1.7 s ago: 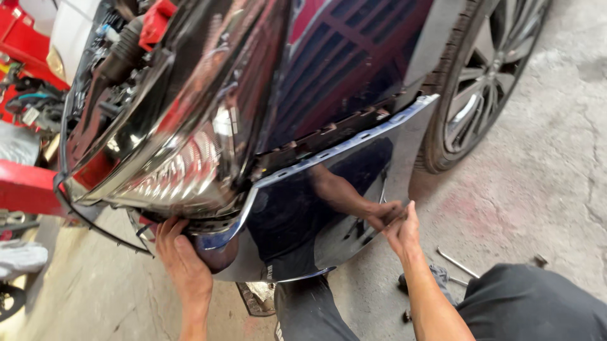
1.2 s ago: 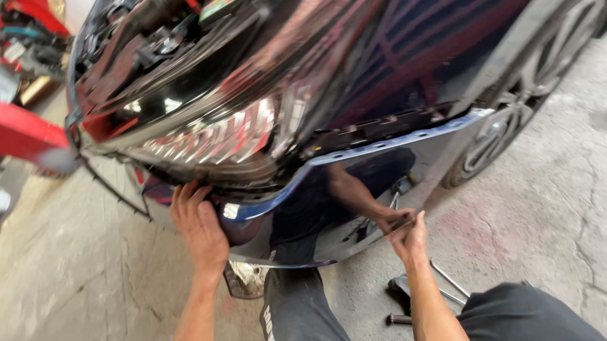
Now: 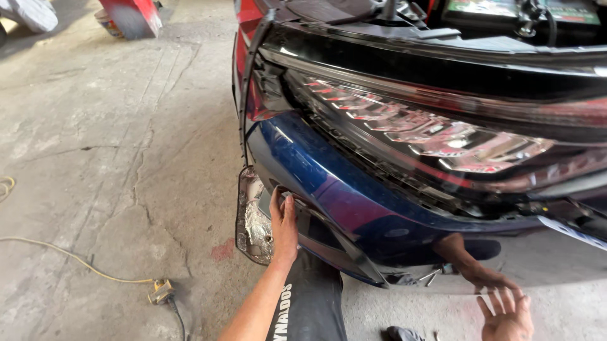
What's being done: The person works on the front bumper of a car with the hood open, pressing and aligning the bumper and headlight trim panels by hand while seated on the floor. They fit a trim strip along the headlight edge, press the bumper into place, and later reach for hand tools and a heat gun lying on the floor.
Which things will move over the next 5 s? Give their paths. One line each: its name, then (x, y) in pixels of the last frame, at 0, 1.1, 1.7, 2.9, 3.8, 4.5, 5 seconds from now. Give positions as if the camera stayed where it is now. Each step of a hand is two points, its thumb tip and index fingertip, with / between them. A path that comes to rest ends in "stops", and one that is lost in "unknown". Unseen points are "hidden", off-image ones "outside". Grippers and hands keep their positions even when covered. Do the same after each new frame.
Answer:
dark blue car front bumper: (384, 232) (368, 209) (377, 217) (380, 235) (374, 225) (396, 231) (411, 240)
left hand: (288, 199)/(280, 189) (275, 205)/(286, 209) (279, 203)/(298, 214) (260, 152)/(248, 140) (277, 155)/(271, 139) (370, 188)/(366, 158) (410, 213)/(404, 177)
right hand: (535, 294)/(516, 276) (577, 250)/(563, 242) (600, 273)/(577, 260) (592, 304)/(579, 294) (593, 297)/(580, 284) (585, 289)/(568, 278) (583, 288)/(567, 274)

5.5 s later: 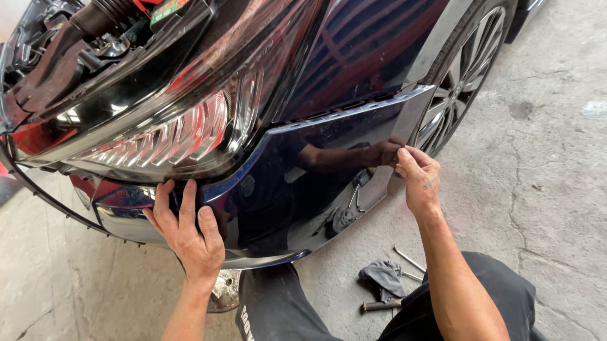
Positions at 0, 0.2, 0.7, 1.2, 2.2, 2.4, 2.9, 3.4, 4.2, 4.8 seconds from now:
dark blue car front bumper: (247, 218) (247, 216) (247, 217) (253, 216) (249, 213) (252, 215) (257, 222) (262, 226) (270, 228) (271, 227)
left hand: (206, 208)/(191, 182) (207, 208)/(191, 182) (207, 209)/(192, 183) (207, 208)/(193, 184) (205, 205)/(193, 183) (205, 207)/(191, 185) (203, 197)/(192, 186) (203, 193)/(200, 200) (288, 154)/(269, 96) (280, 122)/(280, 93)
right hand: (404, 151)/(398, 146) (404, 152)/(397, 147) (405, 154)/(398, 148) (408, 154)/(401, 153) (405, 151)/(397, 147) (406, 153)/(399, 150) (413, 163)/(401, 160) (409, 171)/(396, 170) (409, 161)/(388, 166) (407, 165)/(391, 170)

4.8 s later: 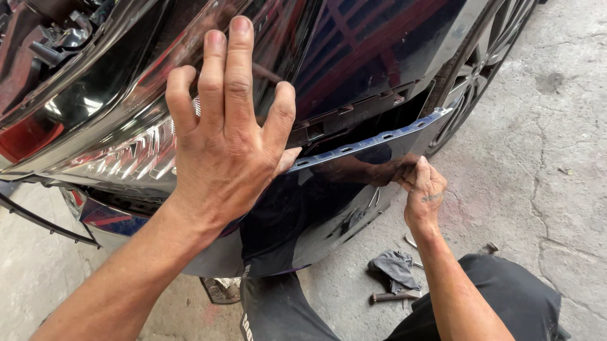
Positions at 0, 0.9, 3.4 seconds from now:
left hand: (277, 124)/(275, 91) (283, 129)/(276, 91) (246, 149)/(252, 122)
right hand: (424, 157)/(405, 162) (306, 146)/(305, 67) (506, 300)/(501, 271)

